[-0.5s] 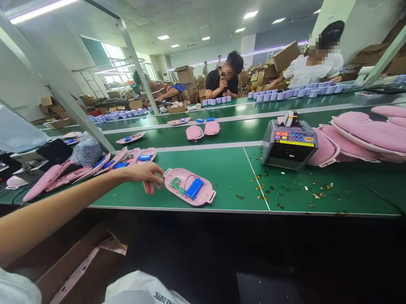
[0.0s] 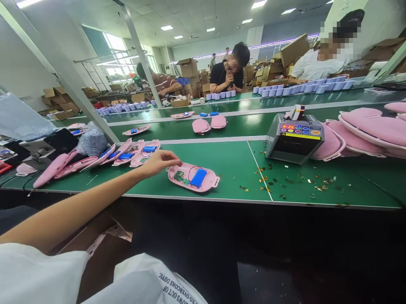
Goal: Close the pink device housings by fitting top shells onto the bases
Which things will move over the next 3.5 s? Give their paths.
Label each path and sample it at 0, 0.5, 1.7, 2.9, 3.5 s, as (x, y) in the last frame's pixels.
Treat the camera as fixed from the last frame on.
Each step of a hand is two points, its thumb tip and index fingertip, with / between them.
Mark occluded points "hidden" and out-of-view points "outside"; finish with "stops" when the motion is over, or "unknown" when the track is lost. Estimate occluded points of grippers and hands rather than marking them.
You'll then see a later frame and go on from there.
pink base with battery and circuit board: (193, 177) (190, 173) (180, 174) stops
pink top shell: hidden outside (196, 161) (186, 157) (187, 156)
left hand: (182, 162)/(180, 164) (185, 158)/(182, 160) (170, 152)/(173, 152) (174, 153)/(180, 154) (176, 151)/(181, 152)

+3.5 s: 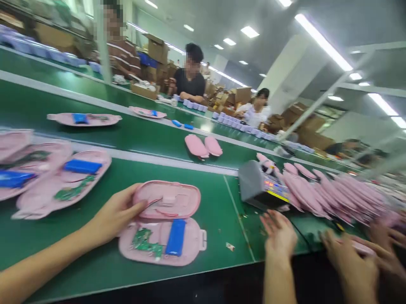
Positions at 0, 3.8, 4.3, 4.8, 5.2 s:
pink top shell: (167, 200) (188, 150) stops
pink base with battery and circuit board: (84, 119) (162, 198) (173, 222) (172, 221) (154, 227)
left hand: (157, 200)/(158, 191) (152, 189)/(144, 170) (154, 230)/(157, 218) (167, 213)/(163, 216) (151, 201)/(155, 205)

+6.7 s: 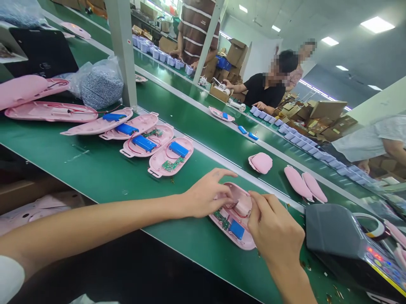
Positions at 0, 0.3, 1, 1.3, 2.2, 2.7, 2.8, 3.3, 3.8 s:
pink top shell: (239, 202) (239, 200) (241, 194) (239, 198) (231, 195) (235, 197) (239, 199) (227, 197) (227, 196)
left hand: (231, 200)/(231, 205) (232, 193)/(234, 197) (233, 187)/(231, 191) (229, 192)/(228, 175) (227, 190)/(224, 187) (229, 191)/(226, 188) (232, 190)/(227, 190) (228, 187)/(227, 190) (229, 188)/(225, 190)
right hand: (260, 198)/(253, 194) (259, 195)/(253, 191) (258, 188)/(251, 184) (258, 185)/(250, 184) (378, 291)/(352, 281) unknown

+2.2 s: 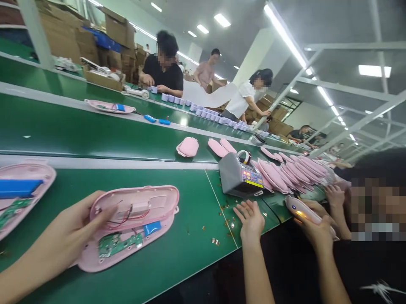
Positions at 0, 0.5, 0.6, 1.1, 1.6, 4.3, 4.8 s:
pink top shell: (135, 209) (137, 208) (140, 208) (117, 219) (120, 215) (139, 146) (139, 146)
pink base with battery and circuit board: (19, 196) (19, 196) (19, 196) (19, 196) (19, 196) outside (141, 249)
left hand: (118, 210)/(121, 206) (118, 210)/(120, 206) (118, 209)/(122, 208) (110, 209)/(119, 210) (107, 211)/(117, 212) outside (182, 266)/(180, 245)

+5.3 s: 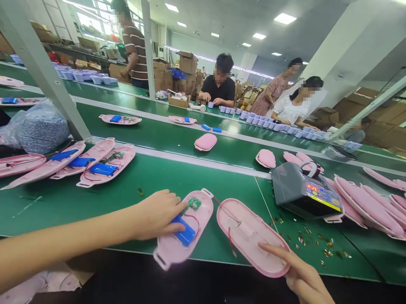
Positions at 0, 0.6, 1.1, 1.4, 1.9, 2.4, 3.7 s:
pink top shell: hidden (222, 214) (214, 218) (212, 220) (210, 217) (207, 205) (192, 203)
left hand: (185, 227)/(186, 213) (174, 215)/(174, 201) (151, 200)/(155, 205) (157, 212)/(164, 213) (156, 204)/(154, 208) (182, 193)/(186, 197) (180, 199)/(181, 190)

